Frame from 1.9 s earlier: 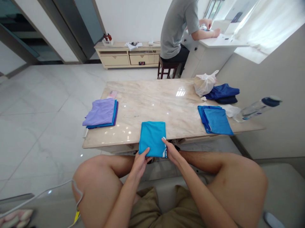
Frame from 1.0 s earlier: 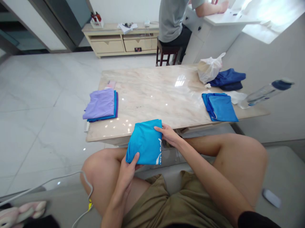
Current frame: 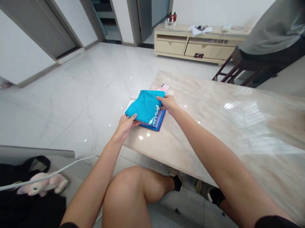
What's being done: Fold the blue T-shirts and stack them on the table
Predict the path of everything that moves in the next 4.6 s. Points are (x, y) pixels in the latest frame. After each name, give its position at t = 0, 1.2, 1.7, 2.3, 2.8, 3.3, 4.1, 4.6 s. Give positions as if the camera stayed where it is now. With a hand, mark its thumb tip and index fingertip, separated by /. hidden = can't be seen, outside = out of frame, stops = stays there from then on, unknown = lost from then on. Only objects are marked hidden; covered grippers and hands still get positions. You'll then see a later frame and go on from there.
blue Yantai Marathon T-shirt: outside outside outside outside outside outside outside (252, 129)
left hand: (137, 115)/(135, 114) outside/(180, 204) outside outside outside outside/(275, 168) (297, 173)/(267, 161) (235, 135)/(228, 106)
right hand: (156, 99)/(158, 98) outside unknown

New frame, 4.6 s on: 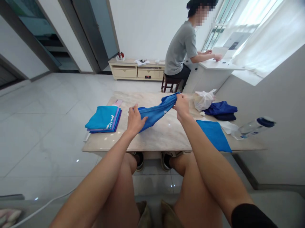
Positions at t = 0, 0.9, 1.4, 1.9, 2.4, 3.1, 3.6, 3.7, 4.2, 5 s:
blue Yantai Marathon T-shirt: (155, 113) (159, 132) (155, 133) (154, 132) (155, 133) (156, 134) (156, 136) (156, 136) (155, 138) (154, 140)
left hand: (146, 117)/(138, 104) (149, 139)/(148, 137) (138, 131)/(135, 127) (138, 133)/(132, 126) (138, 133)/(132, 126) (142, 138)/(133, 125) (139, 142)/(136, 123) (139, 143)/(135, 124) (144, 137)/(134, 125) (145, 138)/(143, 126)

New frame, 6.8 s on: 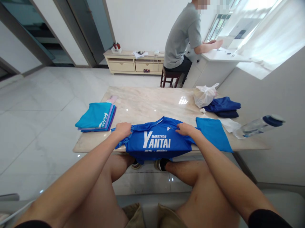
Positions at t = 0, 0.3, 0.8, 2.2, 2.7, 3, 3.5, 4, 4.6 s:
blue Yantai Marathon T-shirt: (157, 139) (158, 140) (157, 139) (155, 147) (155, 138) (156, 133) (156, 126) (156, 127) (153, 122)
left hand: (135, 132)/(134, 128) (149, 144)/(152, 137) (145, 134)/(144, 125) (136, 139)/(132, 132) (138, 122)/(135, 116) (140, 112)/(136, 107) (141, 101)/(138, 97) (141, 97)/(139, 96) (145, 104)/(142, 98)
right hand: (175, 131)/(176, 129) (173, 129)/(171, 123) (167, 130)/(167, 123) (170, 135)/(172, 127) (168, 123)/(171, 117) (166, 113)/(169, 108) (165, 102)/(167, 98) (166, 97)/(168, 95) (164, 110)/(163, 104)

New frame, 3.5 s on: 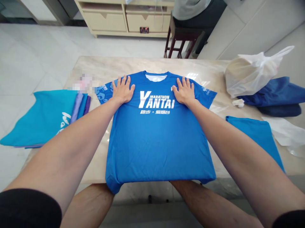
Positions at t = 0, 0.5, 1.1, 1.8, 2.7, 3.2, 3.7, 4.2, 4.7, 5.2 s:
left hand: (133, 85)/(129, 76) (135, 77)/(131, 75) (139, 92)/(135, 80) (135, 138)/(134, 122) (133, 142)/(132, 127) stops
right hand: (173, 87)/(177, 79) (174, 77)/(177, 73) (172, 103)/(171, 91) (182, 138)/(185, 124) (180, 141)/(183, 126) stops

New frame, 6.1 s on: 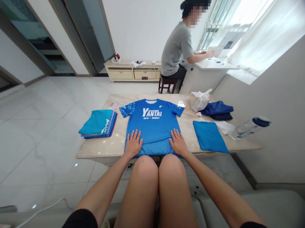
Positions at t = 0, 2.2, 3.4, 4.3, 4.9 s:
blue Yantai Marathon T-shirt: (153, 127) (152, 138) stops
left hand: (141, 139)/(141, 131) (133, 127)/(131, 122) (133, 127)/(132, 122) (133, 128)/(132, 122) (122, 127)/(119, 128)
right hand: (170, 139)/(171, 131) (185, 120)/(190, 121) (168, 130)/(170, 128) (173, 125)/(174, 119) (184, 130)/(183, 126)

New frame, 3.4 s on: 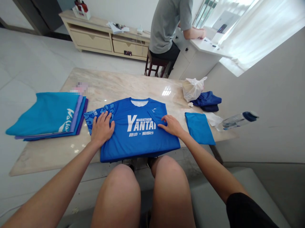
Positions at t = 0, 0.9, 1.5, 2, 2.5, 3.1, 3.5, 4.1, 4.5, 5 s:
left hand: (113, 121)/(111, 113) (113, 121)/(112, 113) (97, 120)/(91, 121) (125, 125)/(122, 118) (127, 115)/(129, 113) (119, 106)/(122, 104) (114, 107)/(113, 109) (120, 110)/(121, 108) (122, 110)/(122, 111) (124, 122)/(124, 113)
right hand: (159, 124)/(161, 121) (165, 117)/(165, 110) (176, 123)/(175, 119) (175, 123)/(174, 120) (175, 123)/(174, 120) (175, 123)/(174, 120) (175, 123)/(174, 120) (174, 124)/(174, 120) (175, 123)/(173, 120) (163, 119)/(160, 111)

